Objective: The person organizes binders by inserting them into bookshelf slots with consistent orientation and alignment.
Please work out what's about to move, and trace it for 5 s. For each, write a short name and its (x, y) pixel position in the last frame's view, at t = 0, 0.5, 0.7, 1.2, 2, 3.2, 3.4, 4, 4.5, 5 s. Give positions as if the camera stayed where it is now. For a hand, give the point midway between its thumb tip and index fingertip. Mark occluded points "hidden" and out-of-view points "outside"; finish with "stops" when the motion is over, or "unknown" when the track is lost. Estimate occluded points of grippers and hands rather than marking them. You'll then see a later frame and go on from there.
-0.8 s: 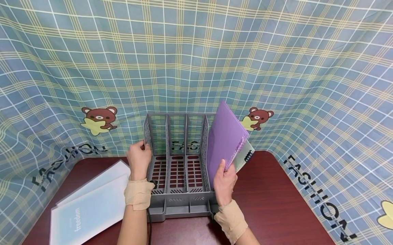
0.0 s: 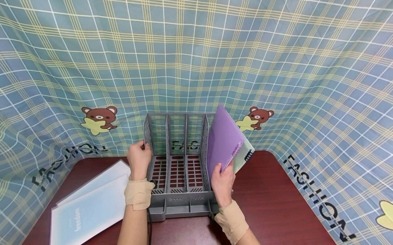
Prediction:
left hand: (148, 145) (149, 145) (148, 145) (148, 145) (148, 144) (146, 142) (146, 142) (146, 142) (134, 158) (100, 184)
right hand: (223, 160) (217, 170) (217, 170) (219, 172) (220, 174) (230, 172) (232, 172) (220, 164) (170, 176) (128, 207)

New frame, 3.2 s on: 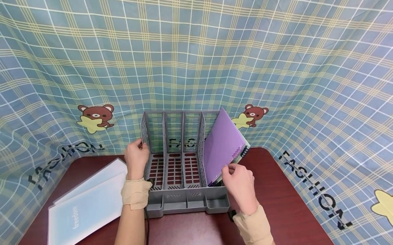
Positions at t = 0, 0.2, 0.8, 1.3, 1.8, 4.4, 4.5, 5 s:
purple binder: (223, 146) (235, 149) stops
light blue binder with white rings: (86, 211) (86, 211) (86, 211) (86, 211) (86, 211) (94, 206) stops
left hand: (143, 140) (143, 140) (143, 140) (131, 155) (98, 182) (84, 231) (83, 231) (68, 227)
right hand: (226, 168) (228, 168) (216, 160) (167, 173) (126, 204) (102, 227) (101, 226) (97, 219)

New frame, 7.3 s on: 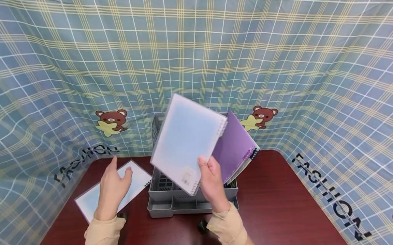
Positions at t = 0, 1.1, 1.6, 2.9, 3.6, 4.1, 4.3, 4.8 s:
light blue binder with white rings: (187, 143) (228, 130) (225, 133) (210, 142) (209, 144) (207, 145) (206, 145) (204, 149)
left hand: (121, 162) (150, 148) (155, 148) stops
right hand: (197, 155) (230, 149) (229, 148) (212, 154) (209, 157) (204, 163) (203, 165) (202, 169)

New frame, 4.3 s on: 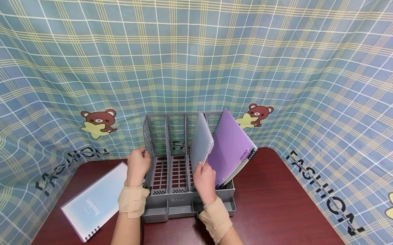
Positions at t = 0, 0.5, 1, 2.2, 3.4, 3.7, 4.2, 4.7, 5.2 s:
left hand: (147, 151) (148, 153) (148, 154) (133, 156) (105, 210) (104, 214) (101, 218) (99, 220) (98, 222)
right hand: (199, 166) (198, 170) (200, 164) (218, 147) (119, 190) (107, 208) (110, 210) (113, 210) (109, 212)

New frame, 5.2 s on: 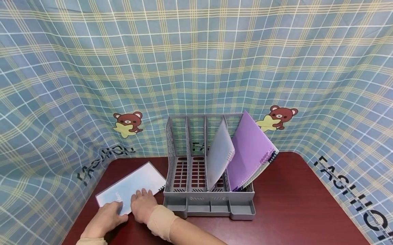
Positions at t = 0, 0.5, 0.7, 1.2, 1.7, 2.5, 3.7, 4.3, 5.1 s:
light blue binder with dark rings: (131, 188) (131, 187) (130, 187) (131, 185) (128, 187) (128, 192) (128, 166) (162, 146) (241, 130)
left hand: (125, 213) (126, 212) (124, 212) (121, 206) (120, 204) (121, 203) (98, 177) (124, 165) (160, 152)
right hand: (134, 205) (134, 206) (134, 207) (133, 206) (132, 202) (134, 199) (138, 171) (167, 160) (239, 163)

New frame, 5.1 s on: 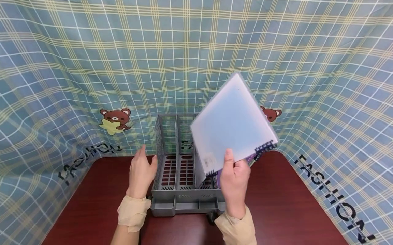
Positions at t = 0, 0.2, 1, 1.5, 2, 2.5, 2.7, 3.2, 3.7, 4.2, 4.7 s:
light blue binder with dark rings: (232, 127) (244, 125) (229, 132) (220, 136) (213, 140) (209, 143) (209, 144) (209, 145) (208, 148) stops
left hand: (149, 150) (154, 149) (156, 144) (159, 148) (159, 147) (158, 146) stops
right hand: (228, 160) (235, 155) (226, 150) (218, 156) (212, 158) (207, 162) (207, 161) (207, 162) (205, 162) (204, 166) (205, 170)

